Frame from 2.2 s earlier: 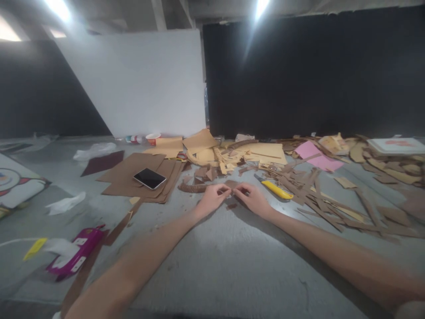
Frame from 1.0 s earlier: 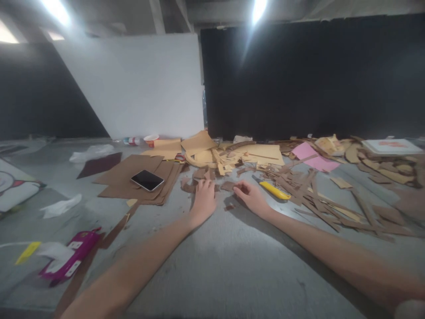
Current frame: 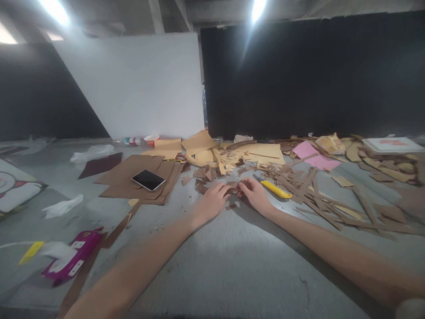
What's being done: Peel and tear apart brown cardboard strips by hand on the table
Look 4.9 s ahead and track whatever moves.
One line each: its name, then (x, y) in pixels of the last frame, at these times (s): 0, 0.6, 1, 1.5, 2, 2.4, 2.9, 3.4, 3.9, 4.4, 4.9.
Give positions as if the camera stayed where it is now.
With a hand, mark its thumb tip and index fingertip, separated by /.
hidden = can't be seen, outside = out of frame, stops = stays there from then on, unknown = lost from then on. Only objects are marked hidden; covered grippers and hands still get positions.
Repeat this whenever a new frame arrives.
right hand: (238, 182)/(240, 186) (238, 182)/(240, 186) (236, 185)/(236, 187) (235, 188)/(233, 189) (237, 189)/(232, 187) (236, 190)/(235, 183) (236, 188)/(235, 185) (235, 189)/(234, 189) (236, 187)/(236, 192) (232, 191)/(233, 195) (232, 192)/(232, 195)

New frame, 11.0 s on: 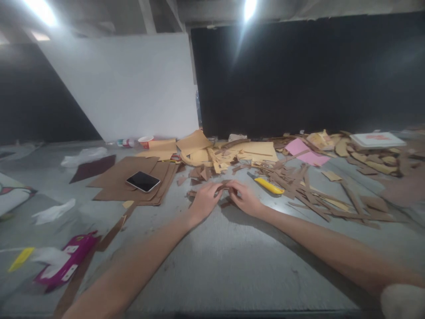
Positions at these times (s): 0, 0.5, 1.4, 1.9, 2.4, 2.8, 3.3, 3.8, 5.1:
long curved brown cardboard strip: (206, 191) (200, 190) (197, 189) stops
left hand: (223, 190)/(225, 186) (217, 185)/(219, 183) (214, 187)/(222, 184) (225, 199)/(233, 198) (222, 183)/(222, 184) (223, 185)/(221, 191) (226, 188)/(224, 193) (228, 190)/(226, 195) (227, 191)/(221, 200)
right hand: (231, 191)/(223, 189) (231, 191)/(225, 180) (233, 190)/(225, 184) (237, 182)/(235, 179) (231, 192)/(222, 186) (226, 194)/(221, 193) (225, 191)/(226, 196) (227, 190)/(227, 185) (227, 188)/(227, 185)

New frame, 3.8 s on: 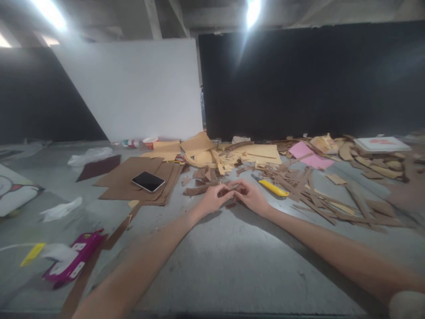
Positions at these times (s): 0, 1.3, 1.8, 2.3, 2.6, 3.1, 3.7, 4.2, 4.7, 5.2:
right hand: (232, 191)/(231, 186) (232, 189)/(231, 186) (233, 188)/(232, 187) (230, 191)/(233, 195) (231, 190)/(235, 197) (232, 190)/(234, 197) (231, 188)/(235, 197) (231, 189)/(236, 199) (229, 191)/(230, 196) (230, 191)/(232, 198)

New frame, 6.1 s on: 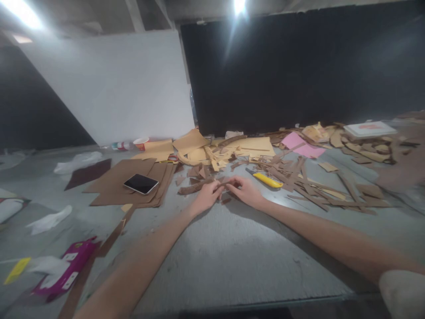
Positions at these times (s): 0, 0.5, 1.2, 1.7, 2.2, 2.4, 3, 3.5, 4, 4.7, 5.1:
left hand: (226, 186)/(221, 195) (229, 194)/(233, 189) (226, 194)/(231, 191) stops
right hand: (227, 185)/(227, 189) (232, 184)/(232, 185) (234, 184)/(231, 184) (235, 185)/(230, 185) (236, 186)/(228, 187) (236, 187)/(228, 189) (236, 189)/(231, 193) (235, 191)/(233, 195) (234, 189)/(231, 191) (235, 188)/(231, 190) (231, 189)/(228, 186)

